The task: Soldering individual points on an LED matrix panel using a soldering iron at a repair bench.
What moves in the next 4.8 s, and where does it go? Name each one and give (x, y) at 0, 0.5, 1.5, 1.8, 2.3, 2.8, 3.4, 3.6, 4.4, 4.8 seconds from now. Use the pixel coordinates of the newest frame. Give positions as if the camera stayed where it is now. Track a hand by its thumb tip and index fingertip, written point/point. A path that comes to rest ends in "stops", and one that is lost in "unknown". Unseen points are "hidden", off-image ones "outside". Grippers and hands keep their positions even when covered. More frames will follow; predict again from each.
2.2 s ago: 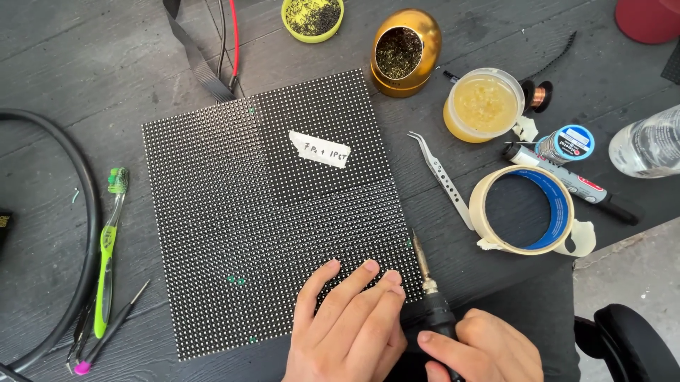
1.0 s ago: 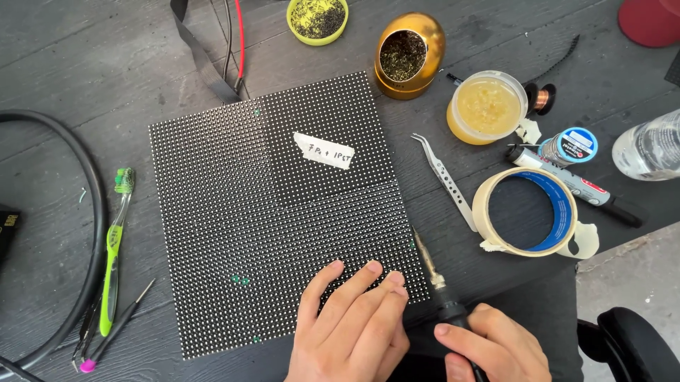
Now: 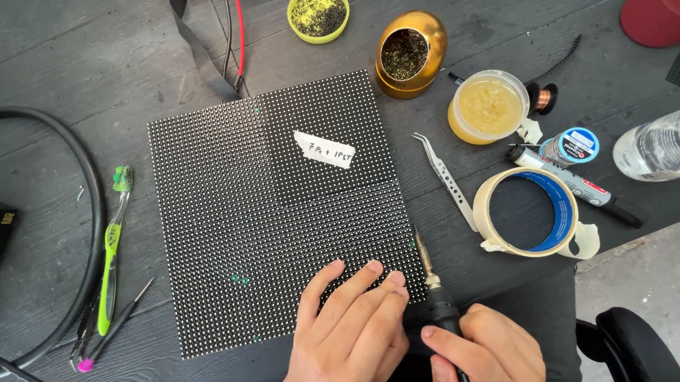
black-handled soldering iron: (442, 309) (464, 301) (451, 316) (446, 315) (445, 313) (442, 306) (442, 292) (499, 306) outside outside
left hand: (384, 301)/(403, 298) (386, 303)/(404, 295) (388, 298)/(405, 297) (387, 299)/(405, 293) (385, 300)/(404, 296) (384, 304)/(403, 298) (383, 305)/(404, 296) (385, 306)/(403, 295) outside outside
right hand: (441, 352)/(426, 330) (465, 337)/(448, 316) (456, 354)/(446, 334) (445, 355)/(433, 333) (446, 355)/(432, 333) (446, 345)/(427, 321) (443, 326)/(428, 303) (493, 356)/(489, 326) (401, 355)/(463, 257) (387, 333)/(451, 262)

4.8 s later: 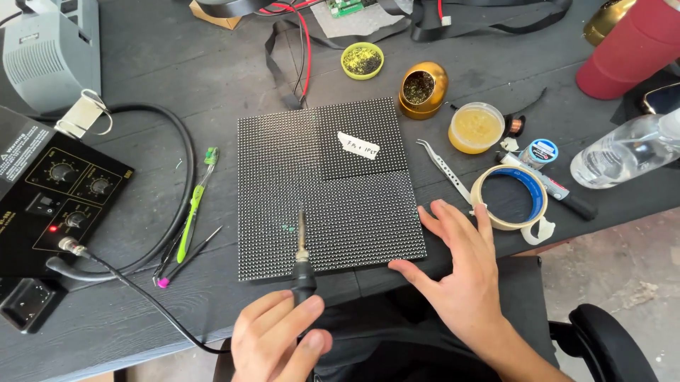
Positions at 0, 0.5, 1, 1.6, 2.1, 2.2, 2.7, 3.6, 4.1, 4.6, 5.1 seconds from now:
black-handled soldering iron: (304, 281) (379, 279) (454, 262) (441, 272) (433, 273) (434, 273) (433, 274) (469, 275) (473, 266) (444, 263) (438, 260)
left hand: (321, 324)/(316, 335) (381, 327)/(391, 331) (456, 309)/(468, 297) (421, 244)/(408, 214) (421, 239)/(408, 213) (421, 239)/(408, 213) stops
right hand: (392, 262)/(436, 205) (409, 266)/(448, 215) (464, 299)/(460, 276) (458, 295)/(449, 279) (449, 296)/(442, 278) (451, 294)/(442, 277) (448, 302)/(441, 278) (461, 330)/(452, 306) (467, 314)/(471, 280) (442, 301)/(440, 281) (439, 294)/(434, 278)

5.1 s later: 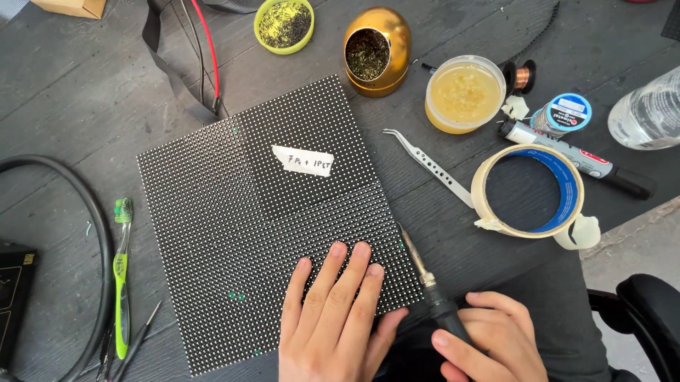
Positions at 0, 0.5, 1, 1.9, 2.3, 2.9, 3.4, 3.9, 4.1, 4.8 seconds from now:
black-handled soldering iron: (441, 306) (439, 306) (436, 307) (428, 310) (423, 309) (449, 295) (453, 311) (440, 312) (439, 313) (433, 314)
right hand: (449, 360)/(439, 337) (445, 362)/(436, 337) (442, 369)/(427, 337) (429, 371)/(412, 347) (422, 375)/(406, 347) (451, 364)/(435, 329) (461, 354)/(459, 324) (448, 349)/(439, 329) (447, 350)/(438, 329) (437, 357)/(427, 334)

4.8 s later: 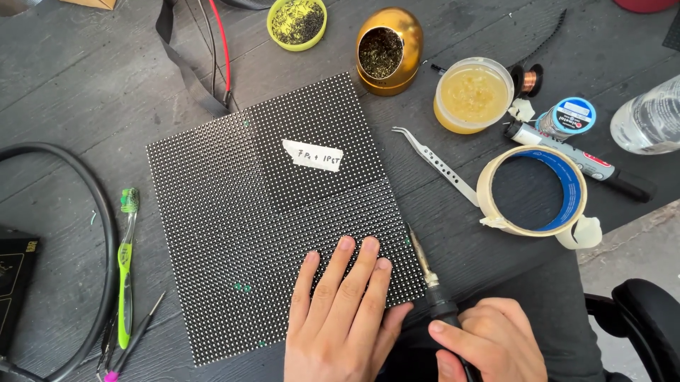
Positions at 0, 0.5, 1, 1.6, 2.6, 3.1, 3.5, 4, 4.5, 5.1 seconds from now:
black-handled soldering iron: (442, 307) (440, 305) (438, 301) (436, 291) (442, 297) (438, 296) (434, 294) (481, 280) (437, 239) (436, 261)
left hand: (410, 301)/(385, 264) (408, 303)/(385, 266) (408, 302)/(385, 266) (406, 304)/(384, 267) (407, 302)/(385, 265) (405, 303)/(384, 265) (405, 303)/(383, 265) (407, 304)/(383, 268) (407, 306)/(382, 269) (397, 307)/(373, 273)
right hand: (445, 348)/(435, 326) (445, 346)/(432, 326) (444, 342)/(430, 323) (443, 335)/(430, 310) (453, 338)/(438, 316) (447, 335)/(431, 316) (441, 328)/(424, 313) (479, 334)/(474, 302) (422, 290)/(424, 258) (434, 311)/(428, 280)

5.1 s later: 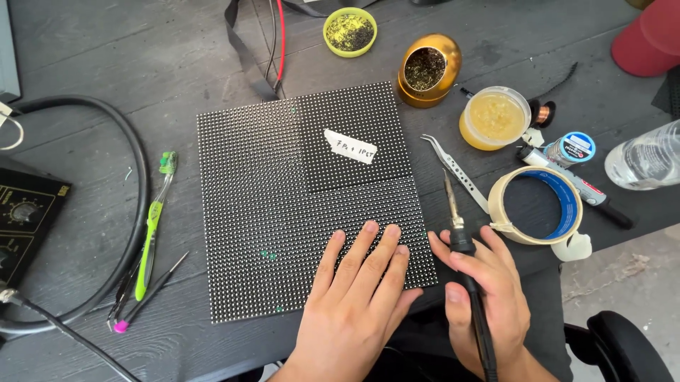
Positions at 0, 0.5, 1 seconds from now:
black-handled soldering iron: (462, 245) (511, 307) outside
left hand: (422, 284)/(404, 252) (418, 338)/(409, 310) outside
right hand: (457, 286)/(452, 261) (487, 340)/(463, 312) outside/(434, 306)

